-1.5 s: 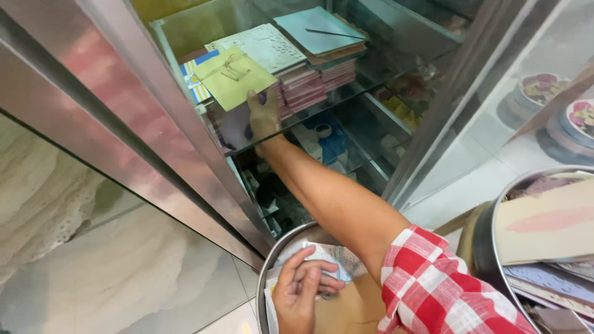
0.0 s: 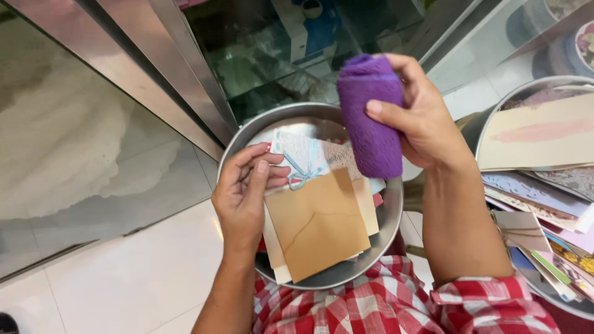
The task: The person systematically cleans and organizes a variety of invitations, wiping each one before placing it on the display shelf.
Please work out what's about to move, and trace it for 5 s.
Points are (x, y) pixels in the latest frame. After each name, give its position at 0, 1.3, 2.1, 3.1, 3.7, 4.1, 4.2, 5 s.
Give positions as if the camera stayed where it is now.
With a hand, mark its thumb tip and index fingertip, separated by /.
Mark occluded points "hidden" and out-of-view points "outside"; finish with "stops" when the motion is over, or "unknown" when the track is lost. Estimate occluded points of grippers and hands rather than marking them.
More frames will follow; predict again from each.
rolled purple cloth: (371, 116) (374, 189) (336, 161) (289, 197) (296, 164) (306, 149) (328, 128) (342, 146)
square tan envelope: (318, 223) (344, 253) (306, 156) (315, 157) (313, 173) (307, 178) (309, 181) (308, 172)
left hand: (263, 163)/(267, 147) (317, 266)/(286, 209) (297, 197)/(286, 175) (296, 209)/(293, 189) (298, 210)/(293, 188) (298, 211)/(293, 190) (299, 211)/(293, 192) (295, 209)/(288, 189)
right hand: (368, 109)/(374, 64) (371, 179)/(386, 143) (330, 168)/(341, 129) (294, 206)/(278, 180) (297, 178)/(289, 149) (307, 164)/(301, 132) (322, 146)/(323, 111) (335, 162)/(338, 130)

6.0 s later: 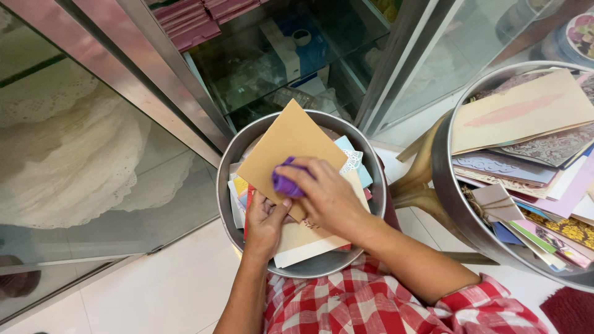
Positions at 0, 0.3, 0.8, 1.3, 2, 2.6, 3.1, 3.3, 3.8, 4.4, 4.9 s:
rolled purple cloth: (289, 180) (282, 149) (253, 189) (308, 126) (384, 190) (377, 151) (302, 48) (280, 15) outside outside outside
square tan envelope: (291, 156) (291, 162) (302, 155) (297, 171) (322, 208) (314, 101) outside outside outside outside outside
left hand: (287, 201)/(279, 184) (289, 202)/(282, 184) (287, 202)/(281, 182) (288, 202)/(282, 183) (270, 199)/(265, 185) (260, 198)/(245, 176) (270, 194)/(255, 171) (264, 180)/(254, 156) (267, 171)/(261, 151) (281, 182)/(279, 168) (285, 187)/(282, 173)
right hand: (294, 192)/(277, 168) (291, 161)/(273, 137) (264, 197)/(236, 182) (306, 140)/(296, 104) (351, 154)/(329, 168) (360, 96)/(352, 101) outside outside outside outside outside

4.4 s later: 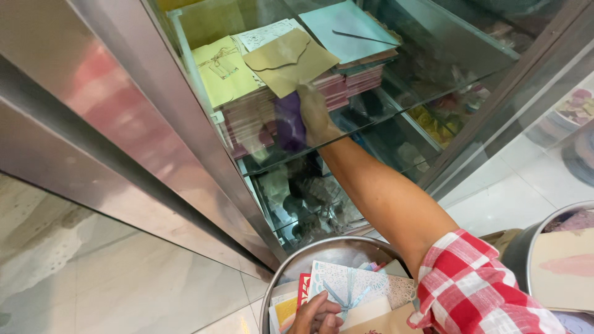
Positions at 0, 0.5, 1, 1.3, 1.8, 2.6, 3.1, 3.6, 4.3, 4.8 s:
rolled purple cloth: (291, 121) (285, 120) (283, 121) (298, 151) (359, 220) (404, 333) (408, 325) (396, 297) (371, 297) (358, 306)
square tan envelope: (291, 62) (282, 61) (278, 59) (276, 64) stops
beige R&E monogram envelope: (385, 326) (385, 326) (385, 326) (385, 326) (385, 326) (385, 326) outside (345, 285) (341, 284) (346, 288)
left hand: (330, 315)/(326, 294) (332, 318)/(328, 296) (332, 316)/(328, 296) (324, 309)/(322, 291) (299, 319)/(292, 298) outside outside (308, 333)/(303, 311) outside/(307, 309) outside/(313, 312)
right hand: (293, 88)/(284, 84) (283, 81)/(277, 96) (276, 78)/(268, 98) (286, 121)/(281, 121) (353, 211)/(349, 172) outside/(390, 289) (388, 327)/(401, 290) (380, 309)/(395, 272) (380, 315)/(368, 280) (370, 324)/(353, 293)

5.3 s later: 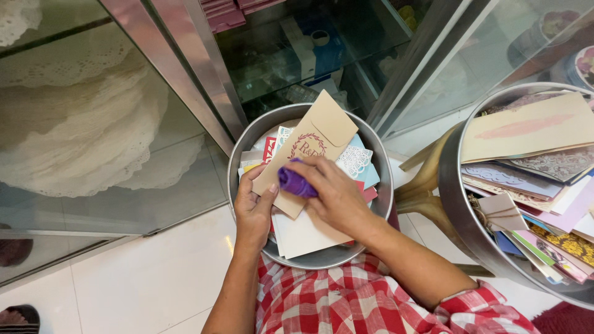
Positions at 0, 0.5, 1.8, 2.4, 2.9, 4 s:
rolled purple cloth: (296, 181) (309, 181) (322, 133) (312, 168) (309, 189) (335, 98)
beige R&E monogram envelope: (305, 152) (305, 151) (306, 159) (302, 148) (289, 137) outside
left hand: (273, 187)/(266, 165) (272, 186)/(263, 165) (276, 188)/(267, 166) (268, 185)/(258, 165) (261, 177)/(247, 161) (282, 65)/(260, 48)
right hand: (306, 193)/(287, 161) (320, 194)/(300, 159) (326, 151)/(317, 117) (319, 183)/(301, 150) (302, 197)/(297, 158) (323, 51)/(328, 44)

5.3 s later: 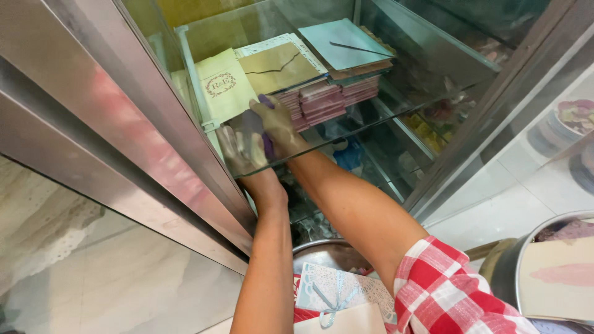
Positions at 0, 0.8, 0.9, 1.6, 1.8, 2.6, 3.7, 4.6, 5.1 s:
rolled purple cloth: (263, 128) (296, 151) (310, 176) (358, 296) (382, 311) (400, 316) (379, 294) (352, 323) (386, 284)
white card with gold monogram: (339, 322) (339, 322) (339, 322) (339, 322) (339, 322) outside (334, 289) (340, 294) (348, 304)
left hand: (261, 132)/(219, 129) (298, 171)/(277, 154) (308, 188)/(290, 164) (334, 320)/(330, 278) (299, 332)/(301, 313) outside/(302, 332) (308, 333)/(306, 314) outside/(315, 317) outside/(320, 319)
right hand: (244, 100)/(254, 97) (289, 145)/(291, 137) (310, 156)/(307, 156) (370, 285)/(352, 253) (387, 295)/(378, 269) (400, 298)/(406, 276) (377, 315)/(371, 281) outside/(341, 310) (382, 297)/(380, 268)

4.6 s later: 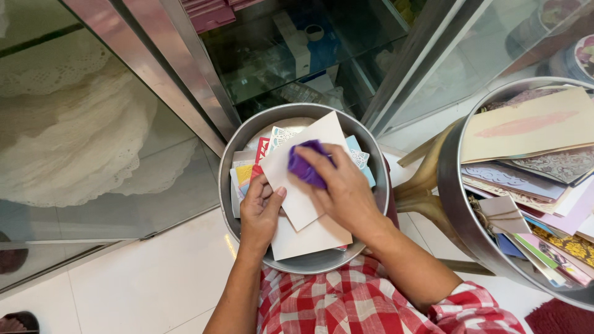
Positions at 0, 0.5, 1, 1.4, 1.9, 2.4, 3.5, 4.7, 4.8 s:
rolled purple cloth: (308, 163) (342, 124) (295, 160) (313, 145) (314, 140) (290, 188) (355, 144) (357, 168) (357, 169)
white card with gold monogram: (305, 173) (313, 180) (310, 171) (312, 173) (303, 169) (290, 155) (248, 138) (200, 170) (182, 161)
left hand: (281, 190)/(278, 174) (285, 193)/(283, 176) (281, 192)/(279, 175) (282, 192)/(281, 175) (278, 189)/(275, 173) (264, 186)/(259, 173) (223, 186)/(210, 176) (162, 198)/(153, 183) (151, 198)/(142, 185)
right hand: (312, 182)/(298, 149) (337, 141)/(336, 105) (299, 176)/(285, 145) (313, 163)/(305, 129) (316, 160)/(307, 124) (298, 203)/(277, 172) (348, 158)/(348, 121) (347, 170)/(351, 135) (347, 170)/(351, 135)

